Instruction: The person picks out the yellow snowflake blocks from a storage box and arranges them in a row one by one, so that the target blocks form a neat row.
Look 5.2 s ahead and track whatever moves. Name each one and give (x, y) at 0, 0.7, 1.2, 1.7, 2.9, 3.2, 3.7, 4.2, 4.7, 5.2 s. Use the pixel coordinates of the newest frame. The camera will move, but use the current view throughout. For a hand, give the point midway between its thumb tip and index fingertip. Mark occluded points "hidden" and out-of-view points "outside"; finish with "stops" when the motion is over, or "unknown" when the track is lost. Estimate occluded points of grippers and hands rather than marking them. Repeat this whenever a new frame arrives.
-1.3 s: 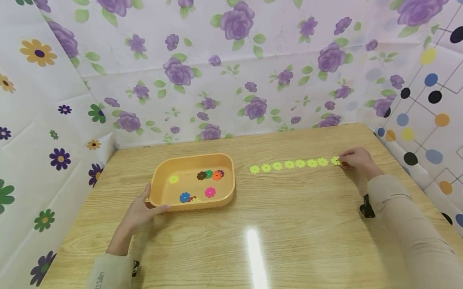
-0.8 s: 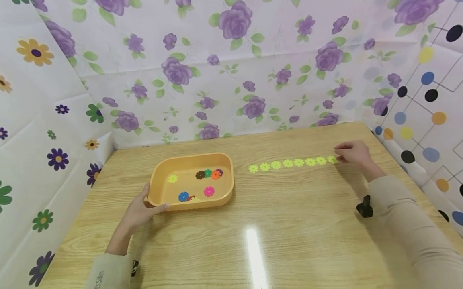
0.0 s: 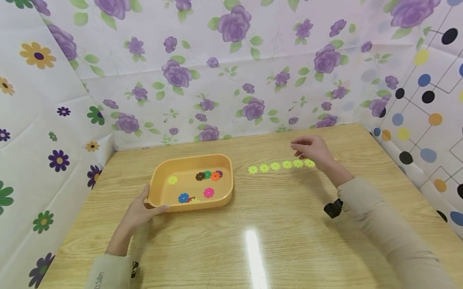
yellow snowflake block: (172, 180) (172, 180) (172, 180) (172, 180) (172, 180) (172, 185) (176, 189) (177, 187) (178, 186) (183, 185)
right hand: (286, 144) (251, 146) (223, 154) (198, 164) (169, 182) (171, 184) (176, 188) (176, 186) (176, 184) (180, 182)

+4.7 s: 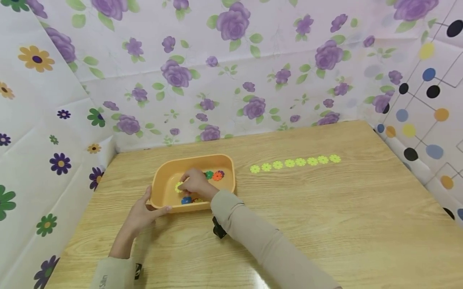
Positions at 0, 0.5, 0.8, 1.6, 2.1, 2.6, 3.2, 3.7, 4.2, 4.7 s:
yellow snowflake block: (179, 187) (184, 185) (186, 183) (201, 176) (215, 175) (229, 173) (255, 171) (279, 167) (307, 158) (335, 148)
right hand: (178, 185) (182, 183) (184, 181) (199, 174) (213, 172) (226, 172) (251, 168) (275, 162) (302, 154) (329, 144)

